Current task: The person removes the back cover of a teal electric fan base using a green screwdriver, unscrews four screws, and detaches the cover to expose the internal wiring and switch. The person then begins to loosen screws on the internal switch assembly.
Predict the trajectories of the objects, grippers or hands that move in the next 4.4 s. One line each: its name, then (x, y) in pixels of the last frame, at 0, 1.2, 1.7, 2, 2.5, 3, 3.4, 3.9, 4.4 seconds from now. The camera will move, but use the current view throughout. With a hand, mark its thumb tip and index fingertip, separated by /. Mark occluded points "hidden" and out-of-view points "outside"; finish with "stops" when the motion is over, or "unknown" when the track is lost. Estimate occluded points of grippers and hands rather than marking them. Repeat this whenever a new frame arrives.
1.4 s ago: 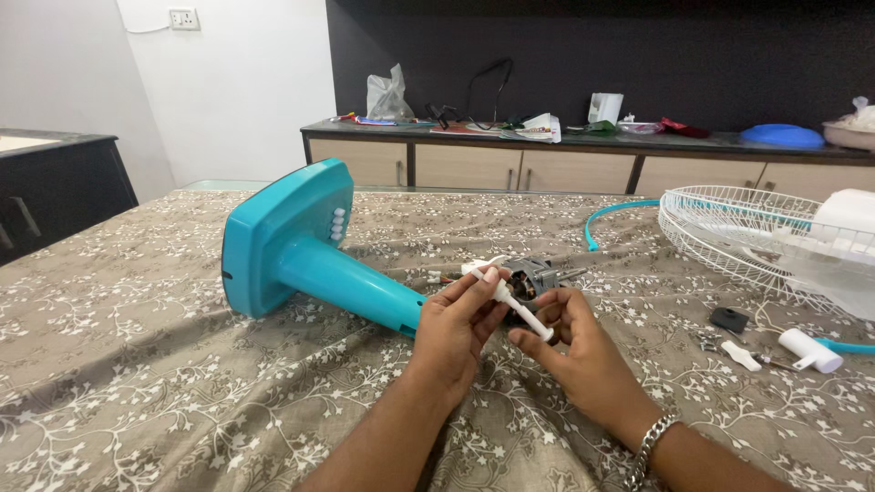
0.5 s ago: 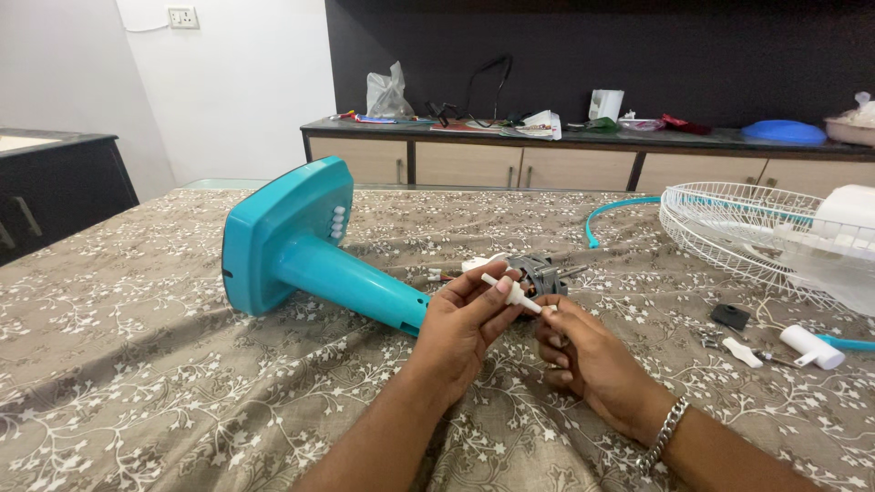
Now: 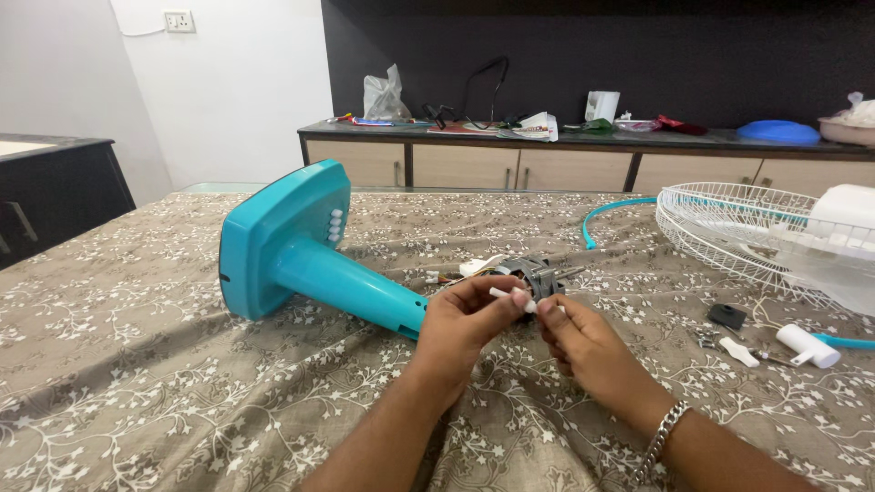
teal fan base with black bottom cover: (301, 258) (301, 258) (301, 258) (301, 258) (301, 258) (301, 258) (292, 248) (311, 315) (403, 345)
grey metal fan motor: (530, 279) (530, 279) (530, 279) (530, 279) (530, 279) (530, 279) (504, 281) (500, 286) (524, 283)
white plastic gear shaft: (520, 299) (653, 266) (695, 299) stops
white plastic pull knob: (558, 309) (683, 275) (745, 287) (718, 272) (677, 273) (689, 280) (704, 288) stops
left hand: (517, 299)/(519, 285) (542, 319)/(534, 320) (541, 320)/(531, 317) (534, 316)/(525, 314) (500, 288)/(494, 297) (368, 235)/(346, 228) (276, 257)/(241, 207) (325, 326)/(279, 254) (407, 272)/(367, 258)
right hand: (548, 300)/(544, 334) (666, 272)/(656, 275) (718, 292)/(735, 300) (712, 284)/(721, 273) (677, 277)/(693, 277) (521, 264)/(551, 240) (501, 309)/(525, 254) (469, 316)/(493, 269) (455, 410)/(487, 288)

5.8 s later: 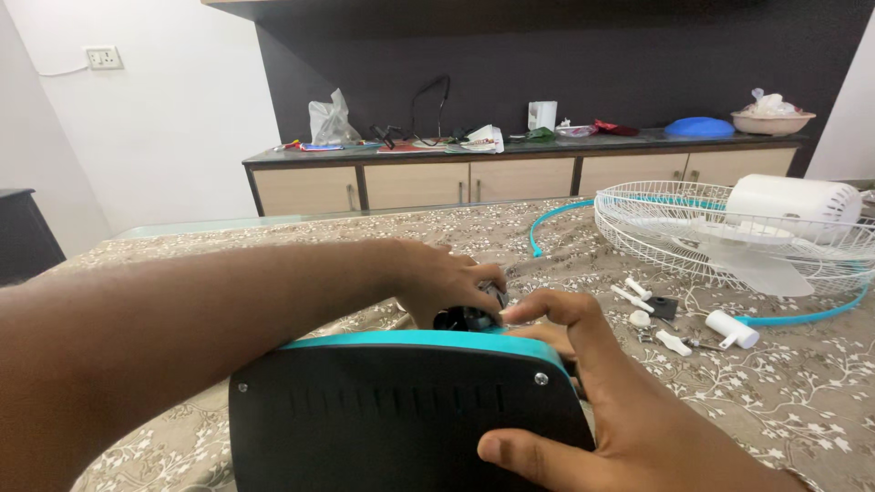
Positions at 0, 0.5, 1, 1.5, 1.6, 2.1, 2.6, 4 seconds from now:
teal fan base with black bottom cover: (403, 417) (407, 415) (401, 328) (402, 298) (406, 302) (399, 308) (408, 289) (395, 287)
grey metal fan motor: (468, 314) (453, 258) (298, 262) (297, 270) stops
green screwdriver: (532, 351) (532, 351) (532, 351) (532, 351) (532, 351) (536, 343) (544, 254) (387, 295)
white plastic motor bracket: (402, 293) (396, 297) (278, 320) (285, 314) stops
left hand: (427, 350)/(498, 324) (436, 306)/(470, 238) (345, 265)/(314, 247) (348, 269)/(320, 266) (346, 265)/(318, 267) (309, 231)/(324, 242) (375, 276)/(358, 260) (350, 265)/(348, 243)
right hand: (498, 430)/(522, 322) (495, 430)/(492, 318) (475, 281)/(472, 232) (466, 246)/(465, 214) (469, 249)/(470, 216) (541, 351)/(557, 343) (556, 267)/(552, 274) (382, 290)/(401, 289)

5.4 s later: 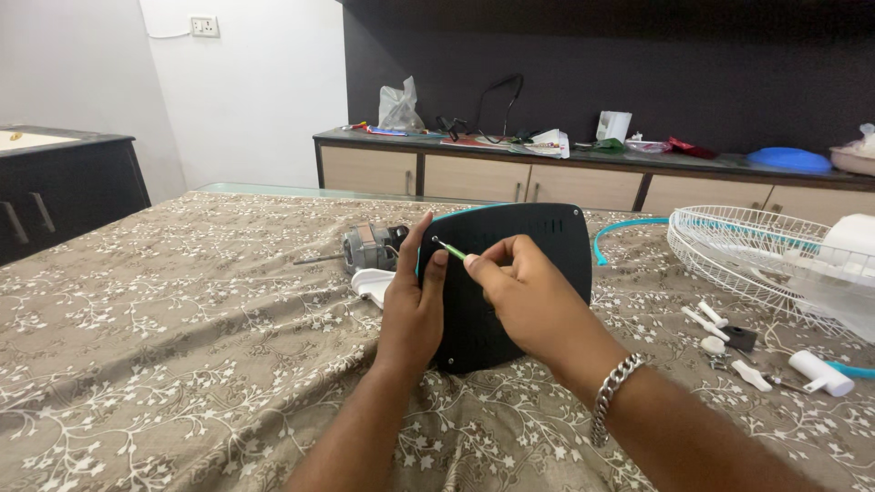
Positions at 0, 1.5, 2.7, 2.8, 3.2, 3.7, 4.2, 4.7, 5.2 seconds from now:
teal fan base with black bottom cover: (495, 284) (478, 296) (480, 288) (477, 290) stops
green screwdriver: (461, 254) (452, 249) (453, 244) (456, 244) (455, 245) (440, 246) (444, 243) (453, 267) (467, 269)
right hand: (473, 256)/(483, 274) (430, 257)/(456, 232) (474, 257)/(460, 226) (475, 258)/(461, 224) (468, 257)/(455, 221) (461, 266)/(445, 240) (441, 267)/(426, 244) (447, 278)/(437, 251) (459, 276)/(454, 256)

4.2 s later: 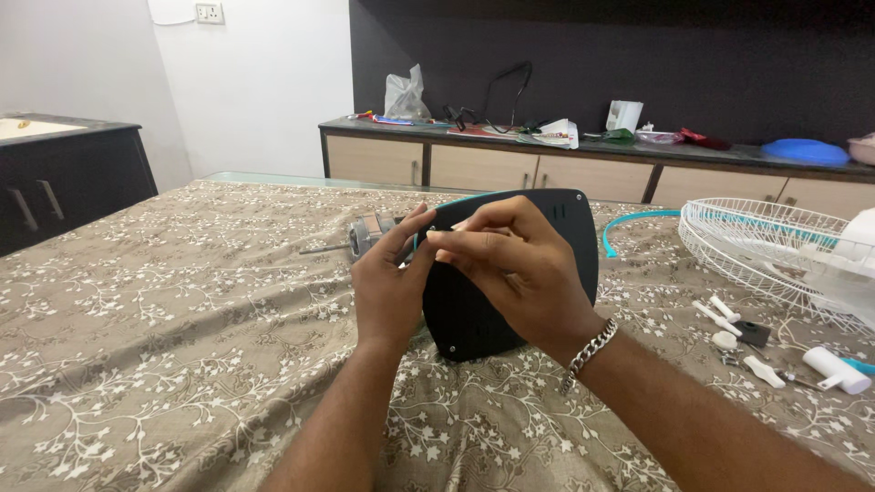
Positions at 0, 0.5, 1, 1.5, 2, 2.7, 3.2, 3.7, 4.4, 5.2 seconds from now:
teal fan base with black bottom cover: (484, 290) (486, 289) (485, 287) (486, 287) (486, 285) (494, 283) (509, 274) (509, 270) stops
green screwdriver: (455, 230) (462, 256) (478, 257) (453, 233) (452, 236) (501, 253) (527, 283) (556, 301) (590, 286) (648, 281)
small silver screw: hidden hidden (440, 228) (439, 228) (438, 229) (443, 228) (454, 222) (444, 214) (572, 288) hidden
left hand: (435, 238)/(430, 209) (436, 238)/(434, 215) (437, 235)/(432, 216) (437, 237)/(433, 215) (441, 238)/(435, 213) (440, 234)/(439, 221) (449, 235)/(451, 217) (448, 219)/(433, 215) (566, 301)/(568, 283) (471, 259)/(429, 225)
right hand: (449, 256)/(435, 232) (455, 268)/(445, 239) (467, 266)/(462, 246) (472, 263)/(452, 240) (460, 257)/(447, 235) (476, 270)/(484, 250) (506, 300)/(511, 289) (538, 309)/(548, 312) (577, 283)/(559, 303) (625, 286)/(604, 290)

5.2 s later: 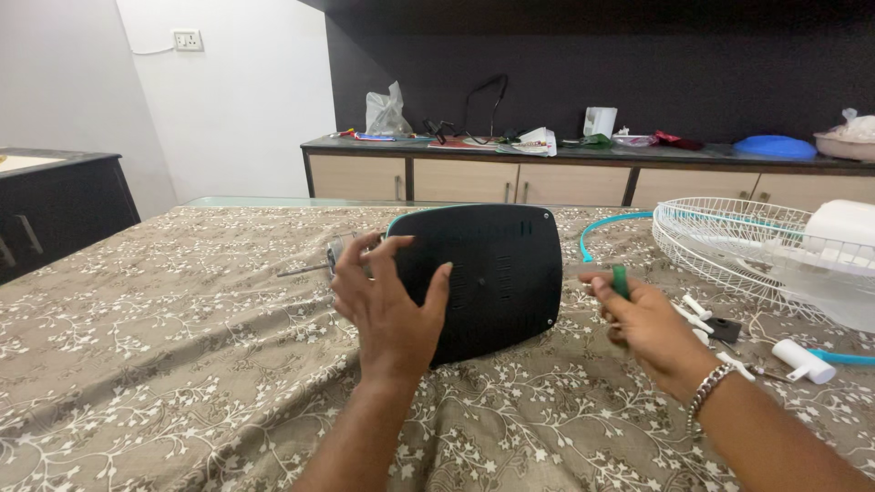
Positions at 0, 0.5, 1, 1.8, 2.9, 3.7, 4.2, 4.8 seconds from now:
green screwdriver: (619, 282) (704, 288) (710, 322) (692, 263) (620, 244) (609, 240) (606, 228) (607, 230)
small silver screw: (545, 215) (545, 215) (545, 215) (545, 215) (563, 223) stops
left hand: (444, 270)/(400, 240) (399, 259)/(389, 256) (394, 260)/(394, 257) (524, 214)/(514, 182) (567, 243)/(557, 218) (561, 240)/(551, 220) stops
right hand: (598, 288)/(580, 293) (668, 301)/(678, 298) (691, 338)/(699, 344) (697, 243)/(674, 267) (598, 244)/(601, 235) (590, 242)/(590, 210) (594, 238)/(598, 210) (594, 238)/(600, 200)

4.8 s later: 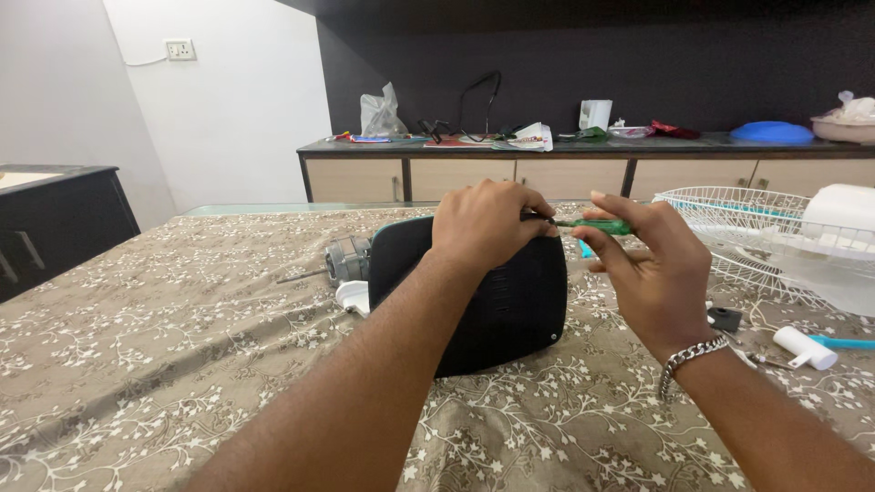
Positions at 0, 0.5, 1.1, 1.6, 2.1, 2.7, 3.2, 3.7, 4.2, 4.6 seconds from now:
right hand: (586, 234)/(591, 195) (580, 246)/(583, 200) (592, 228)/(597, 186) (598, 236)/(596, 204) (582, 245)/(588, 215) (589, 242)/(583, 212) (592, 240)/(591, 210) stops

